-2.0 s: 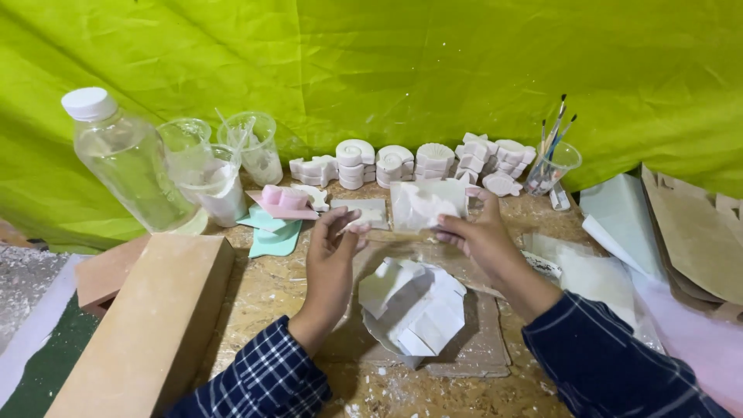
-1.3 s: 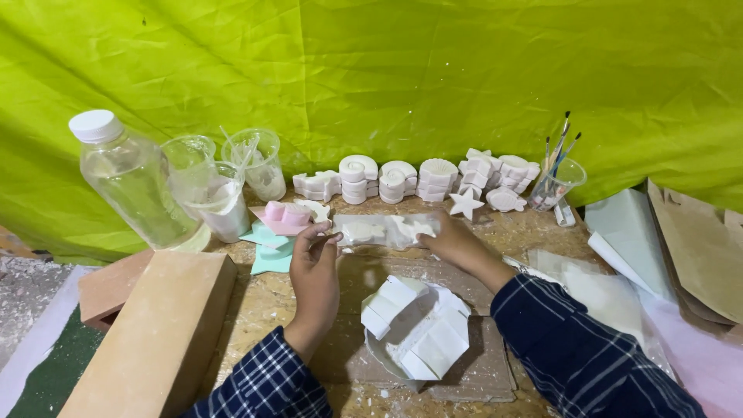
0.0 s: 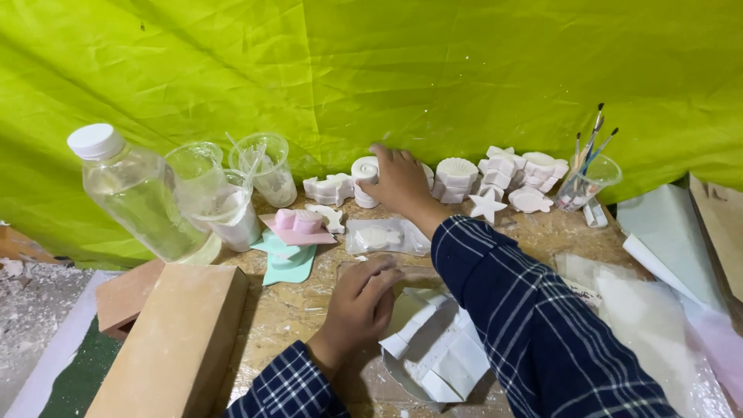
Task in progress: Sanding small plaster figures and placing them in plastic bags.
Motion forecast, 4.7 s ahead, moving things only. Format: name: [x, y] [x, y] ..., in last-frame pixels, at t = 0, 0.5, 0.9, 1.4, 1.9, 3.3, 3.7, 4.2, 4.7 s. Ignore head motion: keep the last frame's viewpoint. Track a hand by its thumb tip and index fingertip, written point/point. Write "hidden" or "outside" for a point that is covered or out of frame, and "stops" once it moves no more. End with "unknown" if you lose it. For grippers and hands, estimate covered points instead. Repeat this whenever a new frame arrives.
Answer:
white plaster spiral shell figure: [368, 170] [403, 227] [406, 287] [416, 311] [424, 321] [431, 330] stops
thin wooden sanding stick: [515, 331] [515, 331] [515, 331] [519, 313] [457, 303] [465, 317] [448, 337] [453, 326] [457, 318]
left hand: [390, 282]/[400, 272] [371, 265]/[354, 226] [395, 280]/[416, 266] [414, 312]/[415, 284] [433, 332]/[423, 284] [450, 358]/[426, 288] stops
right hand: [357, 183]/[373, 146] [433, 205]/[415, 196] [491, 284]/[472, 267] [533, 312]/[529, 304] [473, 317]/[467, 300] [478, 335]/[475, 314] [465, 361]/[456, 337] [473, 350]/[464, 327] [477, 344]/[470, 318]

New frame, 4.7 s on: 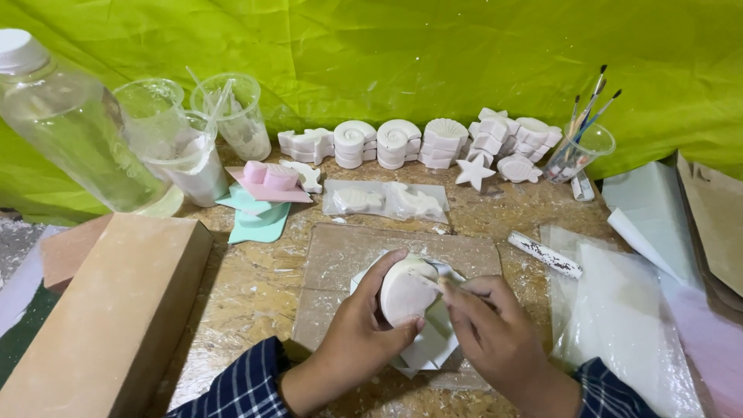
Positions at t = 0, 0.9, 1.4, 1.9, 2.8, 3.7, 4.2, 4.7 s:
white plaster spiral shell figure: [407, 291] [408, 290] [409, 290] [407, 290] [404, 282] [388, 280] [389, 280] [392, 288]
thin wooden sanding stick: [434, 282] [413, 304] [420, 298] [435, 281] [433, 291] [408, 318] [412, 320] [424, 299]
left hand: [425, 327]/[407, 252] [421, 332]/[403, 248] [422, 332]/[403, 248] [421, 326]/[401, 247] [418, 327]/[401, 243] [363, 266]/[389, 248] [363, 264]/[389, 247] [371, 267]/[398, 255]
right hand: [452, 309]/[448, 283] [439, 330]/[429, 301] [443, 324]/[432, 296] [454, 307]/[448, 279] [451, 313]/[445, 290] [430, 333]/[417, 311] [431, 339]/[423, 314] [441, 317]/[433, 293]

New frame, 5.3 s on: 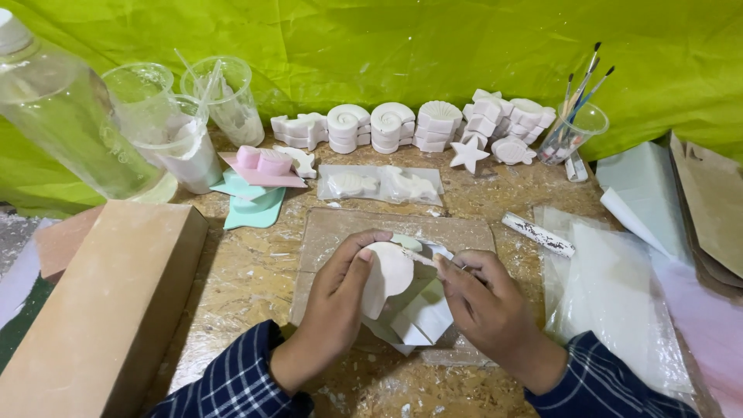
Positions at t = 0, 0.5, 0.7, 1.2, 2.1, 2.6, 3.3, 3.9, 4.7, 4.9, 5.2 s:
white plaster spiral shell figure: [387, 275] [387, 275] [386, 275] [386, 271] [387, 285] [373, 265] [350, 228] [385, 255] [394, 262] [385, 257] [390, 261]
thin wooden sanding stick: [428, 261] [421, 268] [419, 273] [405, 292] [420, 278] [406, 290] [446, 250] [428, 254] stops
left hand: [366, 252]/[393, 239] [369, 253]/[396, 243] [368, 251]/[396, 244] [365, 251]/[392, 242] [377, 257]/[404, 258] [355, 241]/[381, 235] [342, 225]/[351, 208] [400, 274]/[382, 222] [407, 285]/[394, 226] [400, 279]/[385, 218] [403, 285]/[394, 225]
right hand: [448, 284]/[441, 258] [441, 285]/[434, 263] [442, 288]/[432, 267] [425, 309]/[418, 288] [439, 297]/[431, 272] [427, 301]/[418, 285] [456, 269]/[452, 244] [449, 273]/[438, 248] [451, 272]/[442, 248] [449, 275]/[438, 252] [455, 272]/[441, 252]

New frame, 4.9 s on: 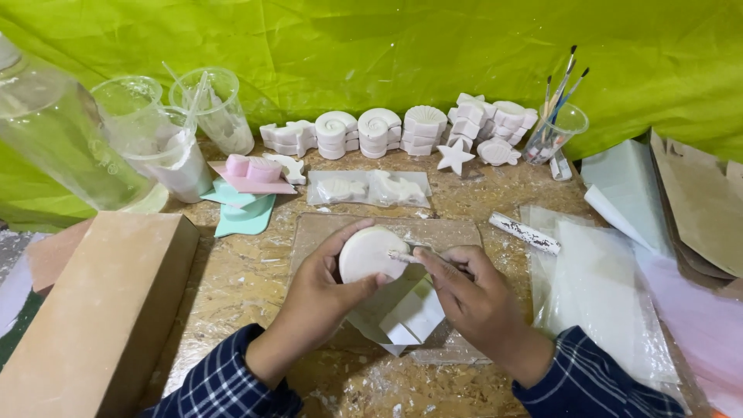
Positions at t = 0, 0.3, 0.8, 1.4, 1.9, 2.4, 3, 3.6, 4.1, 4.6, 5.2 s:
white plaster spiral shell figure: [373, 258] [378, 261] [373, 257] [357, 240] [340, 236] [350, 259] [361, 279] [372, 278] [377, 275] [378, 281] [382, 293]
thin wooden sanding stick: [413, 259] [414, 259] [415, 259] [422, 253] [417, 262] [393, 287] [398, 274] [403, 269] [392, 288] [386, 294] [393, 287]
left hand: [387, 279]/[373, 220] [390, 284]/[382, 226] [384, 279]/[377, 223] [367, 257]/[336, 222] [337, 241]/[330, 212] [335, 241]/[347, 227] [314, 243]/[361, 242] [336, 243]/[373, 245] [344, 244]/[376, 233] [347, 244]/[390, 251] [357, 253]/[397, 263]
right hand: [437, 274]/[425, 252] [443, 272]/[428, 251] [441, 270]/[428, 251] [452, 265]/[438, 246] [432, 277]/[426, 250] [405, 298]/[404, 280] [420, 292]/[408, 270] [423, 286]/[413, 267] [417, 306]/[403, 285] [410, 312]/[400, 292] [420, 302]/[412, 283]

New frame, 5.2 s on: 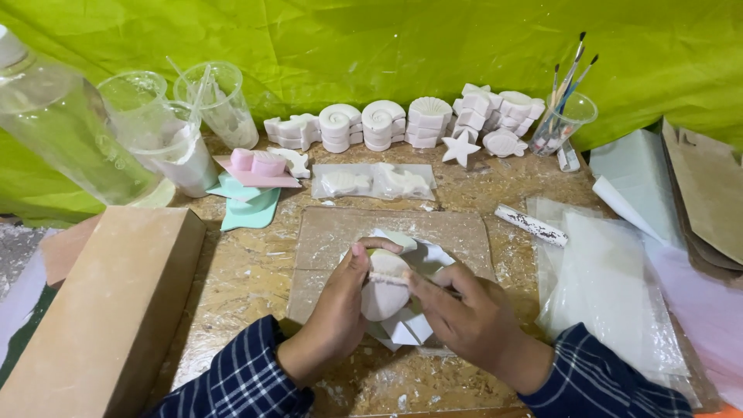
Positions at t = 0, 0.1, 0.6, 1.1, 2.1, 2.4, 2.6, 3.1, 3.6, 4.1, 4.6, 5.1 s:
white plaster spiral shell figure: [384, 284] [384, 286] [387, 288] [385, 289] [382, 291] [376, 285] [377, 285] [372, 280] [370, 275] [365, 272] stops
thin wooden sanding stick: [395, 279] [398, 270] [395, 270] [399, 264] [414, 262] [393, 292] [406, 271] [395, 295] [385, 308] [400, 281] [403, 277] [404, 275]
left hand: [358, 245]/[398, 254] [357, 245]/[398, 254] [356, 250]/[398, 257] [355, 249]/[396, 255] [350, 251]/[390, 259] [346, 245]/[387, 254] [345, 244]/[387, 256] [338, 240]/[382, 249] [336, 236]/[382, 244] [329, 235]/[373, 239] [323, 234]/[367, 235] [323, 233]/[367, 234]
right hand: [422, 293]/[414, 274] [426, 286]/[416, 266] [420, 286]/[412, 266] [430, 279]/[416, 260] [439, 283]/[428, 261] [417, 310]/[405, 292] [433, 289]/[419, 267] [416, 308]/[405, 294] [406, 317]/[397, 303] [420, 302]/[409, 281] [423, 291]/[416, 277] [420, 290]/[415, 276]

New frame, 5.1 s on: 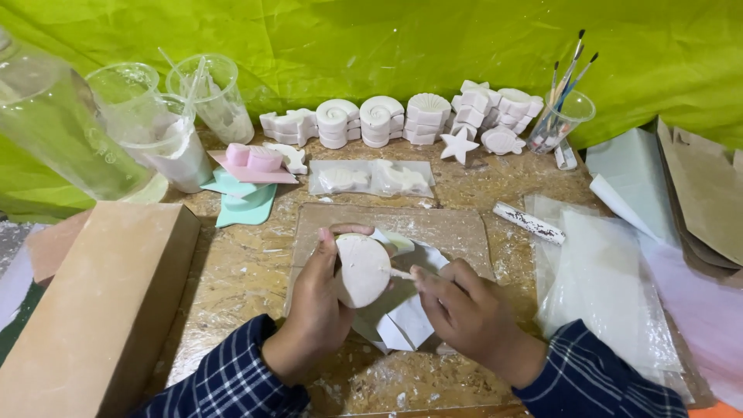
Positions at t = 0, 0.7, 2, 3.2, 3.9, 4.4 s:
white plaster spiral shell figure: [361, 269] [376, 277] [379, 282] [370, 274] stops
thin wooden sanding stick: [405, 275] [385, 296] [393, 284] [381, 304] [405, 272] [408, 272]
left hand: [324, 231]/[368, 233] [344, 238]/[386, 248] [348, 240]/[393, 248] [339, 232]/[381, 241] [332, 233]/[378, 238] [330, 234]/[375, 238]
right hand: [421, 290]/[416, 275] [408, 311]/[398, 293] [414, 295]/[410, 281] [402, 314]/[394, 298] [420, 287]/[426, 282] [422, 284]/[432, 281]

